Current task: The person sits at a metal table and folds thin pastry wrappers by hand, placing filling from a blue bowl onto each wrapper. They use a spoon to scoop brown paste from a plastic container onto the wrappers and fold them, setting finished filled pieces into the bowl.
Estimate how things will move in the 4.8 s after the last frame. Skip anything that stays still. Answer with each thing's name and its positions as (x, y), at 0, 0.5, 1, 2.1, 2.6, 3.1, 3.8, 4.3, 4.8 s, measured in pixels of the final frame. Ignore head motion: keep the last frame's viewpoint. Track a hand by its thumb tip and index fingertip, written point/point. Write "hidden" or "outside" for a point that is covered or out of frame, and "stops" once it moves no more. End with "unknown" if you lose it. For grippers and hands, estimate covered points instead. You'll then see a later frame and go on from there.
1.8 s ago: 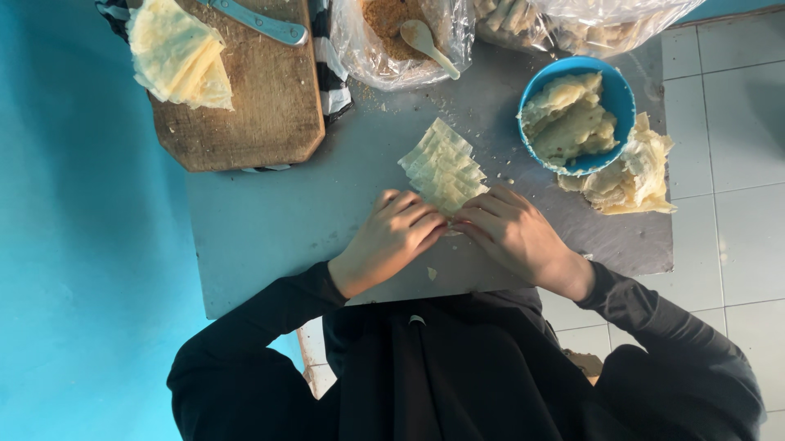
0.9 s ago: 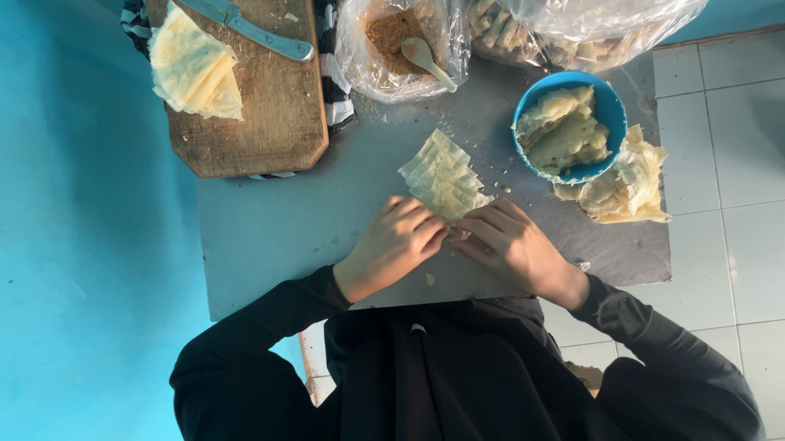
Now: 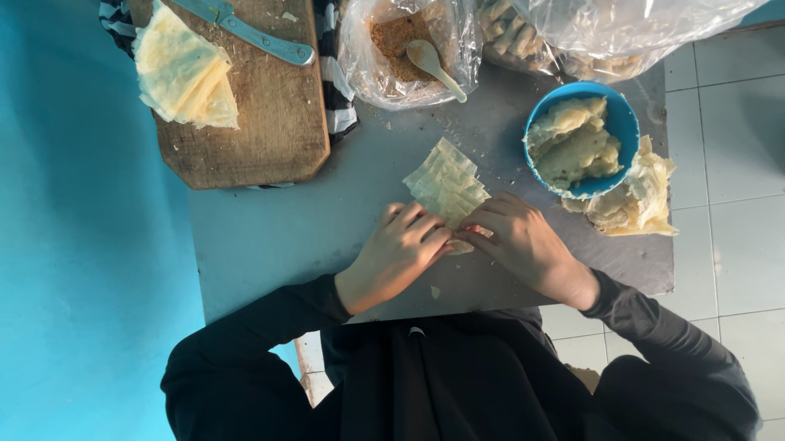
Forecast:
thin pastry wrapper: (455, 229) (454, 233) (453, 234) (454, 224) (456, 220) (454, 218) (450, 214) (451, 211) (495, 202)
left hand: (450, 250)/(447, 232) (432, 248)/(443, 236) (433, 248)/(439, 231) (447, 235)/(442, 224) (447, 232)/(445, 218) (448, 230)/(445, 217) (445, 238)/(442, 224) (442, 249)/(441, 231) (447, 248)/(444, 228)
right hand: (467, 238)/(468, 226) (469, 276)/(460, 230) (477, 260)/(459, 230) (477, 241)/(461, 221) (478, 240)/(459, 216) (467, 229)/(467, 212) (478, 232)/(461, 206) (469, 226)/(461, 205) (501, 210)/(495, 197)

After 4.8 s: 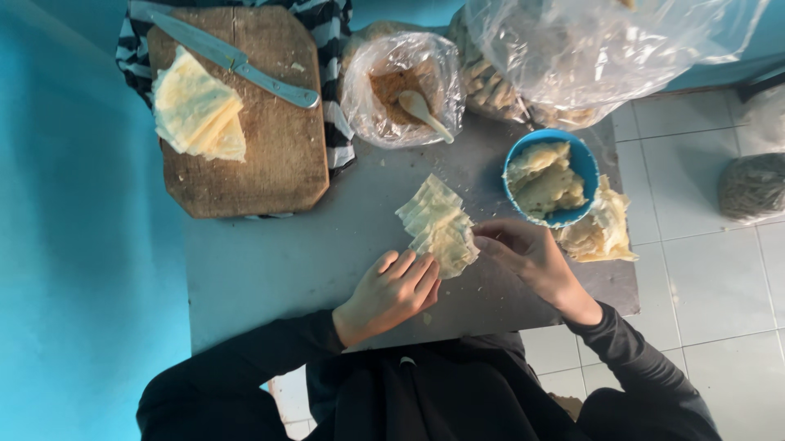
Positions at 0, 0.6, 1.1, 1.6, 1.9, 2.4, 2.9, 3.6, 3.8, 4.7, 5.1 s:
white plastic spoon: (423, 113) (423, 113) (423, 113) (430, 106) (430, 108) (437, 106) (453, 133) (461, 247) (462, 248) (457, 252) (462, 256)
thin pastry wrapper: (477, 236) outside hidden hidden hidden hidden hidden hidden hidden hidden hidden
left hand: (434, 281)/(431, 262) (412, 274)/(426, 257) (427, 277)/(427, 259) (427, 280)/(424, 261) (426, 277)/(424, 265) (427, 277)/(428, 265) (405, 260)/(416, 256) (408, 262)/(425, 255) (417, 265)/(425, 257) (422, 259)/(421, 256) (423, 260)/(421, 257)
right hand: (483, 244)/(477, 232) outside (479, 151)/(483, 132) (462, 132)/(450, 109) (466, 131)/(457, 117) (476, 116)/(464, 105) (505, 142)/(495, 139) (509, 254)/(496, 241) (507, 254)/(495, 242) (511, 268)/(497, 248) (514, 271)/(502, 253)

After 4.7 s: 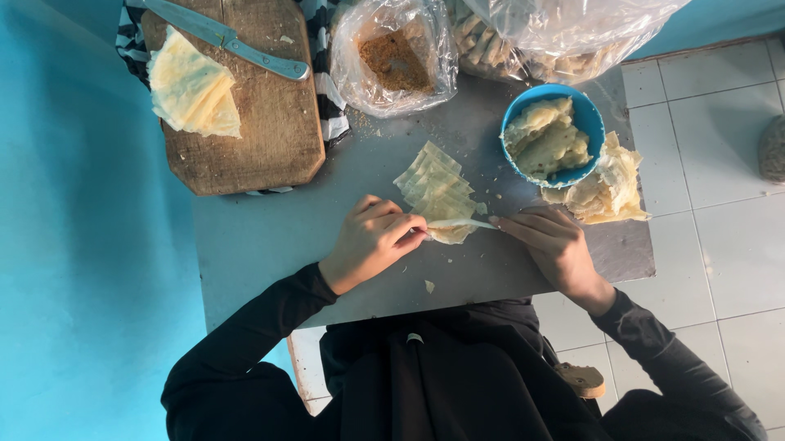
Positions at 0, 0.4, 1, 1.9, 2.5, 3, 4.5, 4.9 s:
white plastic spoon: (459, 223) (464, 227) (462, 230) (481, 232) (445, 80) (415, 89) stops
left hand: (422, 232)/(421, 227) (423, 232)/(420, 228) (430, 240)/(422, 232) (419, 243)/(431, 231) (422, 244)/(448, 227) (423, 241)/(451, 221) (421, 243)/(435, 227) (426, 246)/(433, 230)
right hand: (516, 237)/(499, 218) (519, 241)/(504, 222) (522, 252)/(504, 228) (535, 235)/(523, 224) (481, 140)/(474, 105) (474, 192)/(472, 172) (462, 243)/(462, 223) (464, 244)/(457, 227)

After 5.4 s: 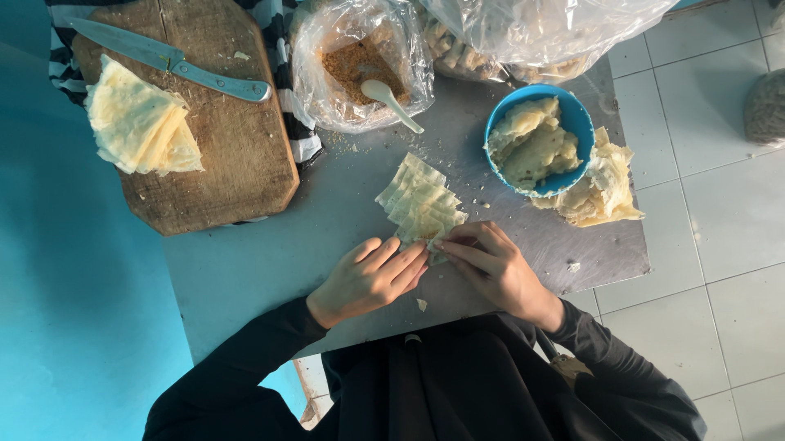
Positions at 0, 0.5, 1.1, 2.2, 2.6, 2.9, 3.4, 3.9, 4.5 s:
left hand: (419, 264)/(418, 246) (421, 267)/(424, 245) (420, 267)/(430, 244) (427, 250)/(426, 240) (428, 253)/(419, 241) (426, 251)/(416, 240) (423, 242)/(414, 236) stops
right hand: (454, 263)/(439, 243) (460, 256)/(449, 238) (466, 262)/(446, 243) (456, 247)/(448, 233) (451, 252)/(445, 236) (446, 244)/(442, 230) (441, 235)/(440, 219) (445, 243)/(436, 229) (450, 236)/(436, 223)

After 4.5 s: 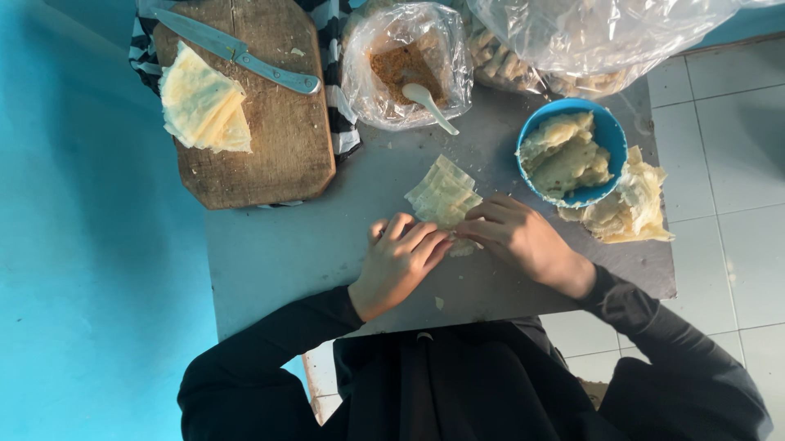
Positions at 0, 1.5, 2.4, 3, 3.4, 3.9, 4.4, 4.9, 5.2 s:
thin pastry wrapper: (451, 232) (453, 223) (453, 218) (450, 214) (444, 213) (459, 205) (508, 187) outside hidden
left hand: (445, 245)/(442, 235) (446, 235)/(443, 225) (447, 230)/(442, 218) (445, 226)/(443, 213) (447, 232)/(436, 197) (447, 231)/(441, 225) (444, 228)/(441, 223) (443, 239)/(441, 225) (449, 252)/(441, 223)
right hand: (472, 241)/(459, 226) (470, 232)/(461, 215) (476, 230)/(462, 213) (470, 225)/(458, 205) (461, 222)/(457, 203) (462, 208)/(464, 192) (539, 198)/(531, 178) outside (509, 113)/(527, 83)

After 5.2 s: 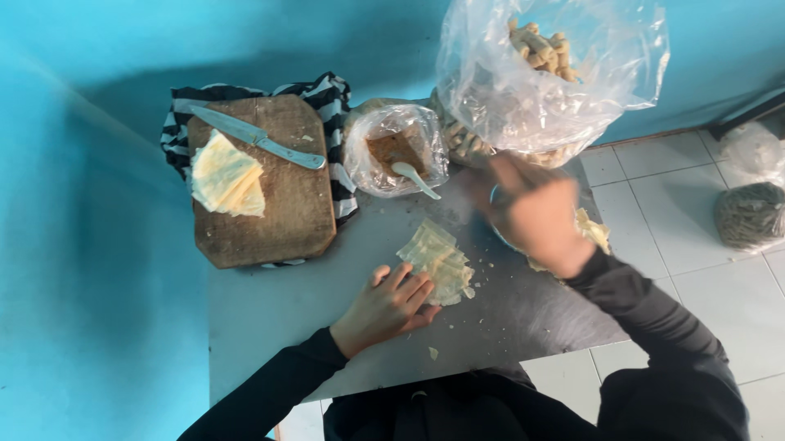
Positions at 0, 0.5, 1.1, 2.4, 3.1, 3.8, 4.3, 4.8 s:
white plastic spoon: (413, 178) (423, 167) (430, 158) (456, 283) (470, 229) (429, 169) (455, 203) (455, 274)
left hand: (435, 311)/(426, 283) (434, 312)/(428, 280) (424, 308)/(430, 282) (425, 298)/(425, 290) (414, 299)/(426, 291) (414, 295)/(426, 287) (412, 296)/(424, 289) (422, 295)/(424, 289)
right hand: (476, 186)/(488, 163) (451, 172)/(437, 160) (468, 159)/(457, 151) (507, 305)/(490, 285) (526, 261)/(516, 248) (457, 174)/(449, 164) (501, 204)/(490, 193) (510, 275)/(490, 259)

